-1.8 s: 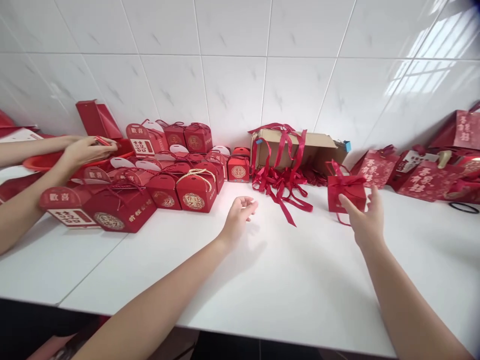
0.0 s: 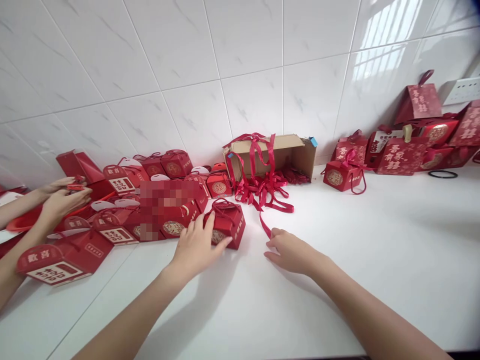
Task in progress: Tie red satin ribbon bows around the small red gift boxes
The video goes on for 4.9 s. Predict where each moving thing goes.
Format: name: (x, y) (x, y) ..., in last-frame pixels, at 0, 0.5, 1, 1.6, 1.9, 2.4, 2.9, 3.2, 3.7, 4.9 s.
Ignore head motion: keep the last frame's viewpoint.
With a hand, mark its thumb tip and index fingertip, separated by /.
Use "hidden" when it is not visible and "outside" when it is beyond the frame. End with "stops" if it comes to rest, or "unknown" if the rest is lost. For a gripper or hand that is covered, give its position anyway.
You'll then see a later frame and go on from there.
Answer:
red gift box with round gold emblem: (227, 225) (210, 198) stops
red gift box with rounded flaps and cord handle: (64, 258) (64, 258) (81, 258) (184, 273) (236, 238) (230, 232) (236, 234) (242, 238) (239, 239) (246, 235)
red satin ribbon: (265, 225) (265, 225) (269, 235) (263, 224) (268, 194) (292, 204) (280, 231) (279, 235) (271, 239) (300, 202)
left hand: (226, 235)/(212, 214) (185, 206)/(174, 192) (86, 247)/(65, 249) (172, 290)/(178, 265) (229, 257)/(245, 240) (224, 214)/(227, 206) (240, 228)/(242, 219) (247, 229)/(251, 219) (243, 207)/(242, 217) (234, 216)/(237, 210)
right hand: (269, 253)/(279, 261) (272, 253)/(280, 262) (290, 246)/(266, 242) (266, 242)/(265, 245) (273, 195)/(280, 196) (293, 157)/(299, 156) (257, 218)/(269, 219) (257, 224)/(271, 224) (252, 221)/(261, 218) (335, 128)/(307, 141)

